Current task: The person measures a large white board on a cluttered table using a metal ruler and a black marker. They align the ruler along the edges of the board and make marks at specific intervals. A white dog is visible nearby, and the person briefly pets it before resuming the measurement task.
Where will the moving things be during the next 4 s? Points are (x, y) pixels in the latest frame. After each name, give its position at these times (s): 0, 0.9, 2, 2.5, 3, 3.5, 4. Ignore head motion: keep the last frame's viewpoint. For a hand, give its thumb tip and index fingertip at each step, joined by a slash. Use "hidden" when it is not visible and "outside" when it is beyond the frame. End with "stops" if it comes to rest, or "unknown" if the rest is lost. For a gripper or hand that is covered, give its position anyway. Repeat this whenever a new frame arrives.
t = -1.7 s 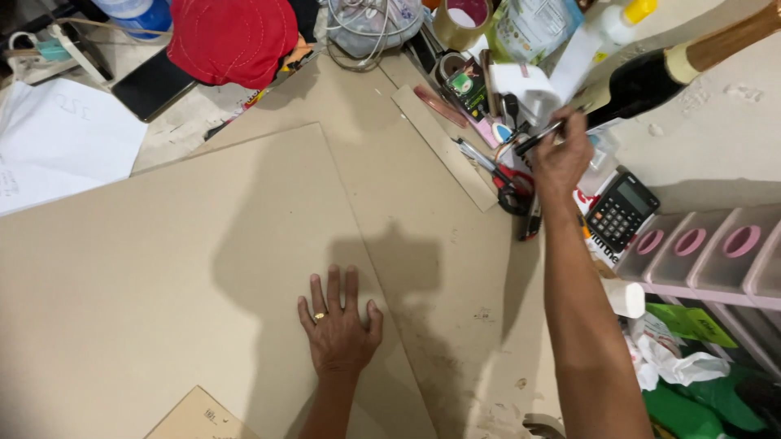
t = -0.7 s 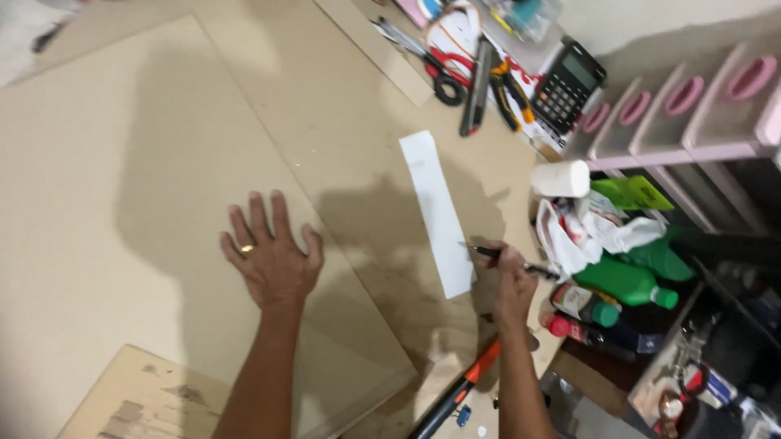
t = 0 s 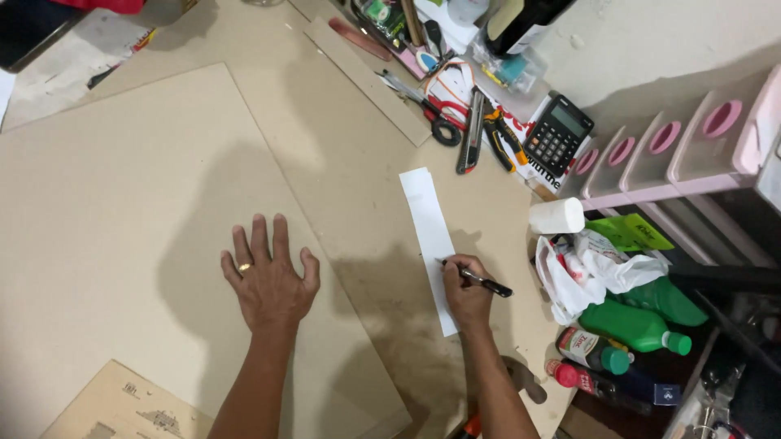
black marker pen: (480, 279) (481, 275) (450, 276) (471, 279) (544, 316) (466, 276) (457, 173)
white paper strip: (432, 245) (432, 245) (432, 237) (439, 249) (518, 306) (511, 298) (511, 298)
white paper strip: (432, 245) (432, 245) (432, 238) (436, 251) (441, 256) (437, 245) (450, 167)
right hand: (447, 264)/(446, 260) (449, 262)/(445, 261) (434, 286)/(464, 270) (458, 286)/(469, 289) (534, 320)/(548, 322) (440, 295)/(462, 281) (468, 187)/(457, 172)

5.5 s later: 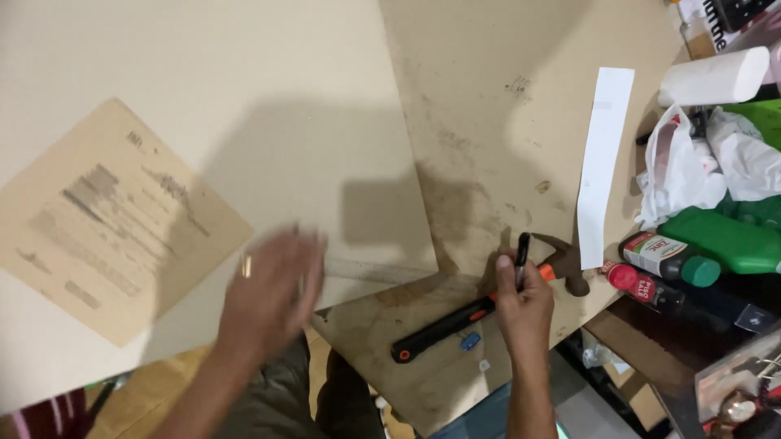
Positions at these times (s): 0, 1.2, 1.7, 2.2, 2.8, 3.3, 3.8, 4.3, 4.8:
black marker pen: (521, 260) (501, 239) (503, 238) stops
left hand: (318, 261)/(324, 235) (331, 315)/(332, 306) (325, 311)/(325, 304) stops
right hand: (502, 262)/(496, 264) (477, 252)/(480, 258) (478, 252)/(482, 259) (477, 252)/(482, 259) (474, 252)/(481, 258) (475, 253)/(481, 242) (476, 252)/(481, 255) (475, 253)/(481, 243) (476, 252)/(483, 242)

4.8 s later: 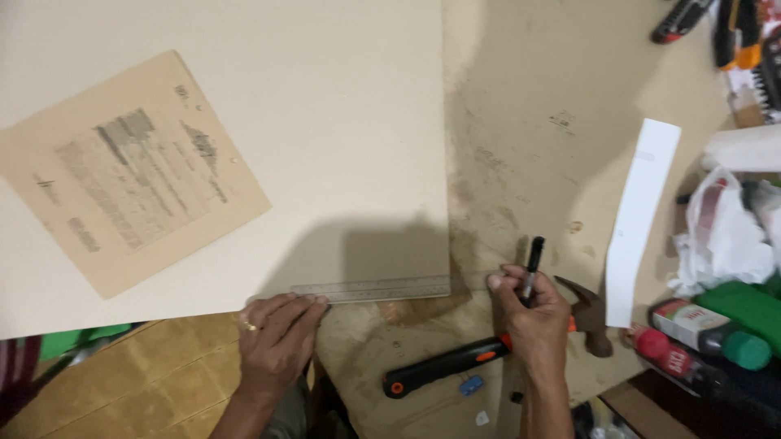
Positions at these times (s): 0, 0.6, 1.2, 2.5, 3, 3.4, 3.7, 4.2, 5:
black marker pen: (532, 267) (534, 268) (520, 268) (442, 327) (430, 321) (432, 321) (436, 324) (444, 317) (446, 321)
clear ruler: (398, 288) (399, 288) (388, 289) (395, 238) (395, 226) (395, 227) (398, 232) stops
left hand: (322, 306)/(324, 302) (325, 307)/(326, 301) (307, 306)/(311, 301) (381, 224)/(365, 170) (385, 213)/(381, 155) (384, 210)/(379, 158) (378, 173)/(377, 155) (370, 117)/(366, 122) (372, 117)/(355, 132)
right hand: (495, 277)/(503, 269) (496, 277)/(502, 273) (484, 278)/(491, 289) (425, 328)/(435, 360) (408, 323)/(423, 360) (405, 323)/(402, 348) (410, 326)/(405, 346) (416, 321)/(413, 328) (419, 325)/(414, 335)

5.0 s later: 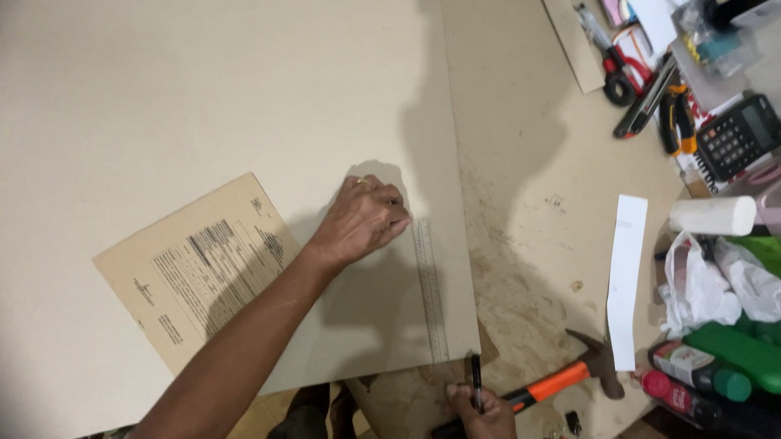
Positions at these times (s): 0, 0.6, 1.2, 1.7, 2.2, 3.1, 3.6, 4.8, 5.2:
black marker pen: (476, 382) (475, 387) (474, 387) (478, 385) (467, 343) (444, 248) (441, 243) (452, 247) (452, 245)
clear ruler: (433, 304) (430, 304) (431, 302) (435, 309) (427, 261) (413, 169) (410, 165) (415, 177) (415, 175)
left hand: (407, 218)/(392, 229) (408, 221)/(398, 226) (409, 220)/(397, 223) (411, 216)/(392, 229) (398, 207)/(383, 227) (397, 208)/(382, 223) (399, 213)/(384, 223) (387, 71)/(378, 76) (392, 73)/(381, 80)
right hand: (452, 387)/(449, 397) (451, 391)/(465, 417) (452, 393)/(455, 416) (452, 394)/(450, 390) unknown

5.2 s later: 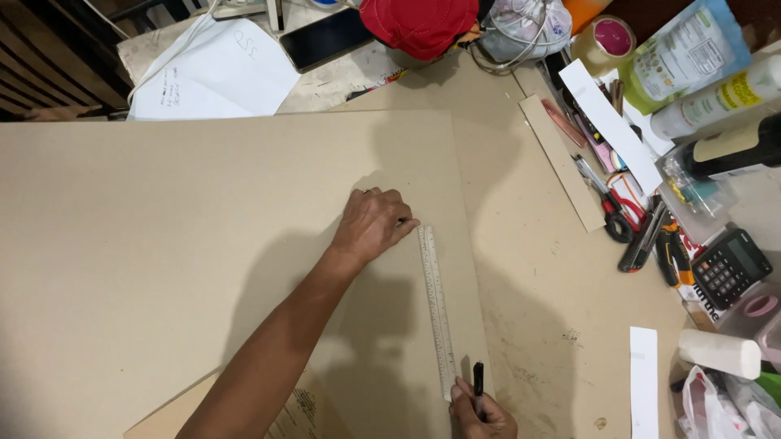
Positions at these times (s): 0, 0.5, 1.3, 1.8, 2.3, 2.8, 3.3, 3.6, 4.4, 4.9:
black marker pen: (478, 388) (486, 322) (448, 242) (463, 255) outside outside outside outside outside outside
clear ruler: (438, 311) (450, 249) (417, 181) (421, 190) outside outside outside outside outside outside
left hand: (416, 221)/(404, 223) (412, 221)/(403, 229) (411, 223)/(401, 228) (405, 225)/(403, 222) outside outside outside outside outside outside
right hand: (455, 389)/(454, 385) (464, 322)/(471, 341) (435, 251)/(429, 254) (449, 264)/(445, 266) outside outside stops

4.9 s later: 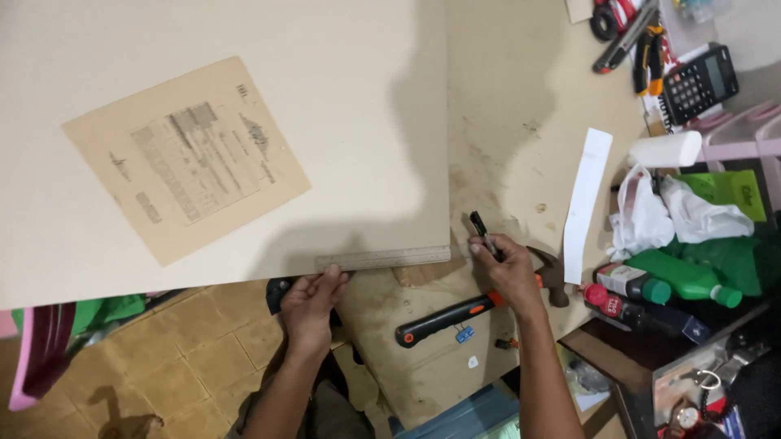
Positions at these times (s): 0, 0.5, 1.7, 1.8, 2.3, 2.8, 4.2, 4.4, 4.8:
black marker pen: (484, 235) (485, 234) (482, 234) (481, 234) (483, 235) (470, 285) (369, 266) stops
clear ruler: (398, 256) (396, 256) (396, 259) (396, 259) (400, 257) (378, 305) (252, 288) (254, 288) (261, 287)
left hand: (335, 269)/(334, 271) (333, 269)/(329, 267) (306, 275)/(303, 274) (306, 274)/(305, 272) (305, 293)/(308, 288) (287, 319)/(290, 303) (158, 308)/(159, 301) (162, 306)/(163, 300) (163, 301)/(164, 293)
right hand: (470, 246)/(470, 239) (474, 244)/(470, 243) (469, 246)/(469, 242) (469, 246)/(469, 242) (468, 247)/(469, 243) (455, 300)/(455, 294) (345, 277)/(356, 272) stops

